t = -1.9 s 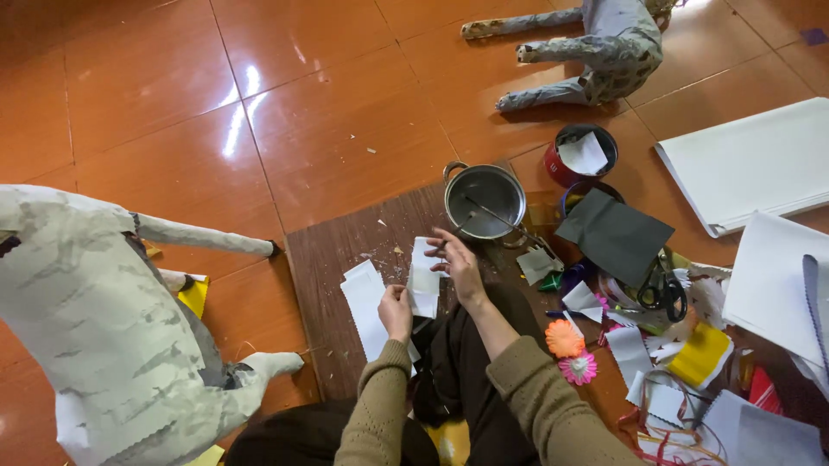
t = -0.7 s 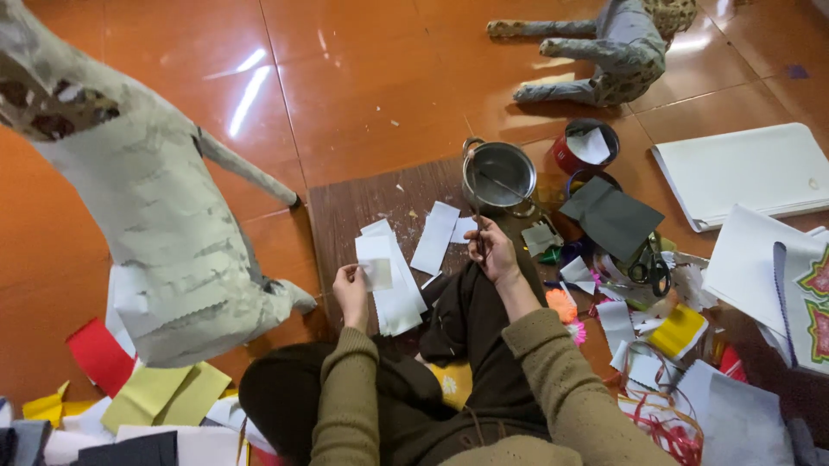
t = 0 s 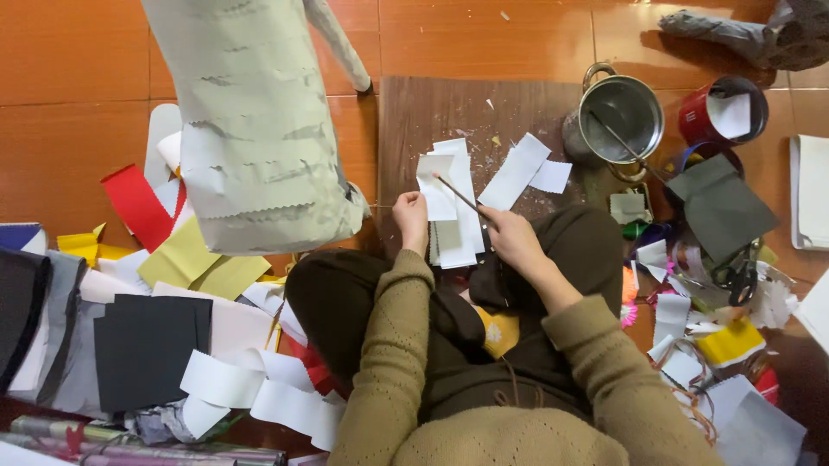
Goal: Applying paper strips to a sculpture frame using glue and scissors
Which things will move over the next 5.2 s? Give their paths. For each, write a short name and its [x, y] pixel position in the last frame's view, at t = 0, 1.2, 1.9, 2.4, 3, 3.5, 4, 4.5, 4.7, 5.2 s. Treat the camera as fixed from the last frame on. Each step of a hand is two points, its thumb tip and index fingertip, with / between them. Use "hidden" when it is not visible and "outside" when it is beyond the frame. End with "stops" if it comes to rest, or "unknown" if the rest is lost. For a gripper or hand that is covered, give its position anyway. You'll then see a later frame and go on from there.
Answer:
white paper strip with serrated edge: [437, 186] [435, 183] [428, 177] [426, 179] [426, 180] [427, 176] [434, 193] [436, 183] [422, 215] [232, 122]
thin wooden glue stick: [464, 198] [459, 172] [448, 169] [447, 172] [452, 233] [470, 235] [599, 144] [572, 148] stops
left hand: [421, 198]/[420, 195] [430, 201]/[422, 198] [429, 195]/[417, 195] [427, 198]/[417, 198] [424, 193]/[416, 196] [423, 186]/[410, 194] [419, 193]/[426, 183] [405, 202]/[400, 190] [421, 229]/[418, 227] [157, 139]/[162, 140]
right hand: [491, 225]/[477, 209] [478, 197]/[471, 181] [475, 202]/[464, 180] [474, 201]/[462, 183] [487, 260]/[474, 250] [493, 263]/[482, 260] [611, 183]/[617, 170] [456, 201]/[457, 195] [423, 229]/[424, 218] [312, 62]/[312, 80]

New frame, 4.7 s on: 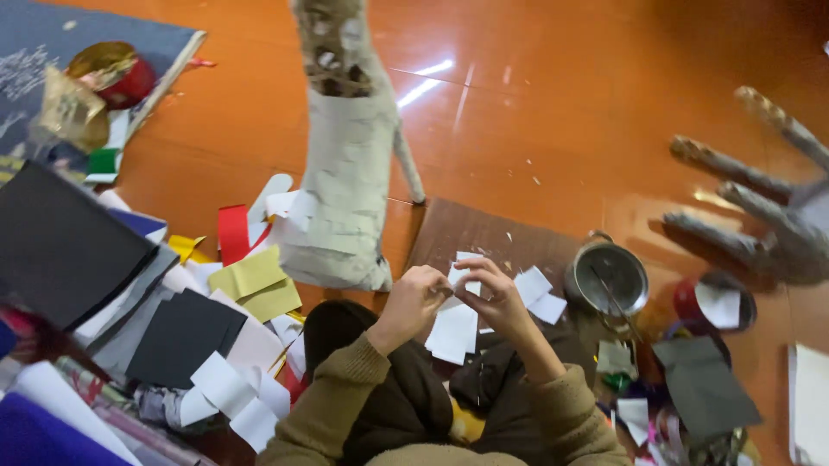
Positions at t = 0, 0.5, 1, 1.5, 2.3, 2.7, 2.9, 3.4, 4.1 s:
white paper strip with serrated edge: [455, 285] [354, 178] [326, 104] [336, 110] [332, 106] [332, 106] [332, 109] [327, 107] [343, 99]
left hand: [450, 297]/[449, 294] [312, 174]/[313, 176] [268, 63]/[290, 80] [291, 67]/[300, 76] [281, 77]/[298, 56] [274, 69]/[303, 48] [272, 67]/[302, 45] [270, 65]/[300, 45] [286, 74]/[314, 61]
right hand: [452, 295]/[455, 287] [414, 159]/[410, 169] [358, 88]/[374, 93] [367, 87]/[379, 92] [366, 98]/[372, 58] [366, 77]/[367, 72] [364, 76]/[367, 78] [360, 70]/[365, 37] [386, 111]/[383, 79]

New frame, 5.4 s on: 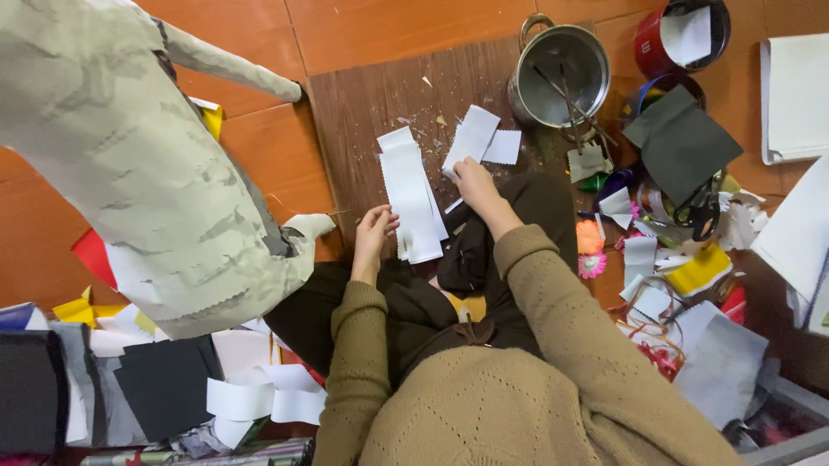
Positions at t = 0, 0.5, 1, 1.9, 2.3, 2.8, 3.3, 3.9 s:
thin wooden glue stick: [569, 104] [569, 104] [581, 84] [583, 102] [578, 87] [582, 95] [472, 195] [390, 194]
white paper strip with serrated edge: [470, 142] [425, 170] [398, 185] [432, 203] [402, 192] [396, 190] [398, 193] [387, 197]
left hand: [385, 211]/[389, 207] [411, 197]/[419, 191] [398, 211]/[389, 199] [418, 229]/[417, 205] [402, 212]/[390, 200] [402, 213]/[384, 198] [401, 213]/[387, 201] [394, 226]/[391, 211]
right hand: [452, 182]/[456, 175] [431, 197]/[425, 207] [562, 134]/[575, 116] [531, 162]/[531, 151] [584, 118]/[584, 112] [590, 130]/[590, 130] [484, 208]/[476, 203] [425, 214]/[412, 202]

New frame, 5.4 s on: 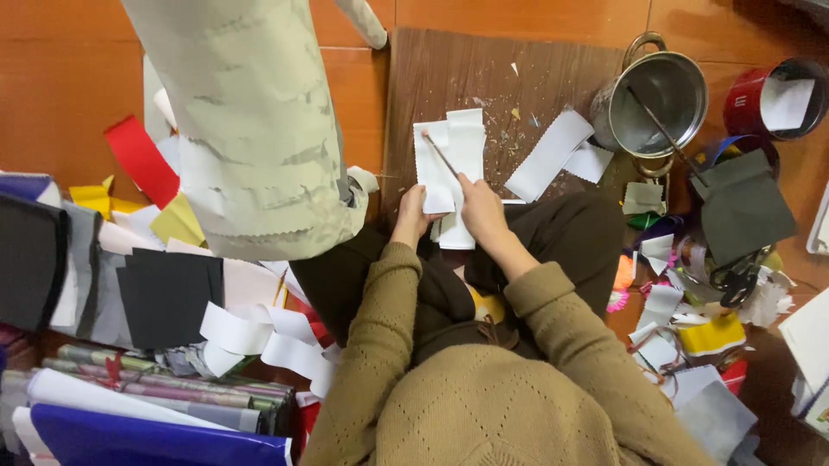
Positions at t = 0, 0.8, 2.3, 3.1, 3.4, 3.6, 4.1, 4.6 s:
thin wooden glue stick: [443, 158] [451, 176] [632, 137] stops
white paper strip with serrated edge: [434, 167] [438, 167] [456, 197] [428, 219] [286, 111] outside outside outside
left hand: [423, 182]/[418, 184] [432, 181]/[424, 185] [425, 194]/[450, 190] [390, 258]/[389, 246] [155, 197]/[153, 185] outside outside outside
right hand: [468, 195]/[459, 175] [481, 208]/[470, 193] [477, 232]/[482, 231] [459, 217]/[459, 216] [390, 49]/[384, 40] outside outside outside

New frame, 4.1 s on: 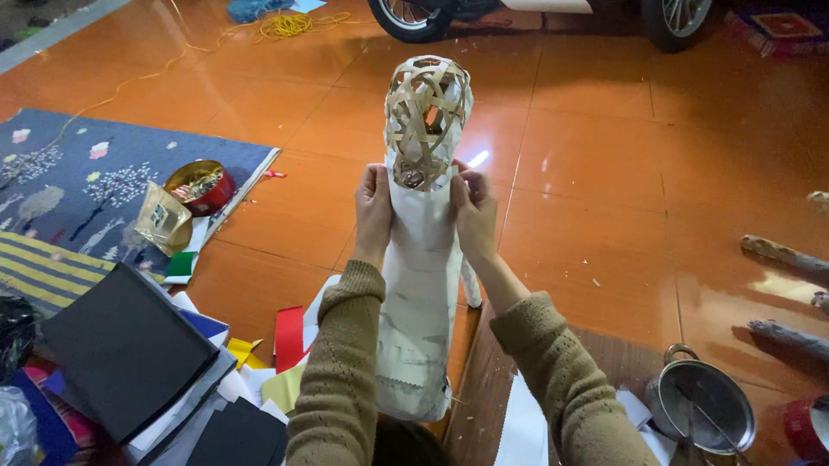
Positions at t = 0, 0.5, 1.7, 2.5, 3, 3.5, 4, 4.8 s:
left hand: [381, 164]/[392, 177] [390, 166]/[391, 159] [378, 162]/[392, 158] [446, 214]/[400, 157] [389, 180]/[403, 155] [364, 230]/[383, 205] [498, 416]/[502, 412] [500, 413]/[502, 411]
right hand: [455, 176]/[457, 177] [450, 170]/[430, 177] [441, 194]/[446, 160] [447, 177]/[446, 152] [444, 205]/[451, 167] [491, 277]/[482, 260] [567, 431]/[573, 435] [640, 437]/[660, 437]

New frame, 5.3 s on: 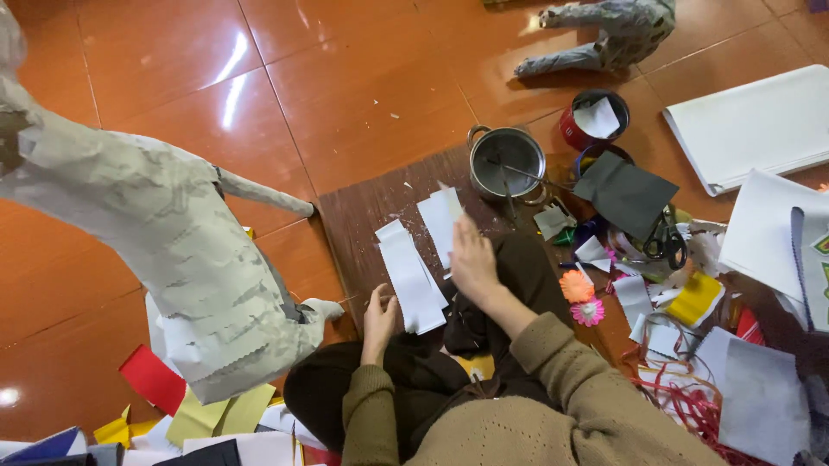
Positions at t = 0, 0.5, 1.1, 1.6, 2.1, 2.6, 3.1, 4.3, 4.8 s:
thin wooden glue stick: [506, 185] [506, 185] [503, 170] [509, 175] [463, 279] [380, 279] [407, 308] [400, 272] [391, 278]
short white paper piece: [452, 210] [406, 298] [385, 286] [381, 287] [382, 276] [379, 284] [370, 275] [373, 279] [375, 280]
left hand: [396, 299]/[385, 284] [425, 313]/[413, 294] [393, 298]/[386, 286] [388, 299]/[375, 286] [380, 283]/[376, 280] [381, 294]/[379, 289] [365, 287]/[372, 289] stops
right hand: [449, 253]/[454, 223] [413, 293]/[409, 288] [506, 189]/[510, 188] [521, 199]/[520, 196] [474, 257]/[468, 249] [412, 291]/[401, 286] [440, 325]/[430, 318] [432, 290]/[416, 277] [425, 293]/[410, 286]

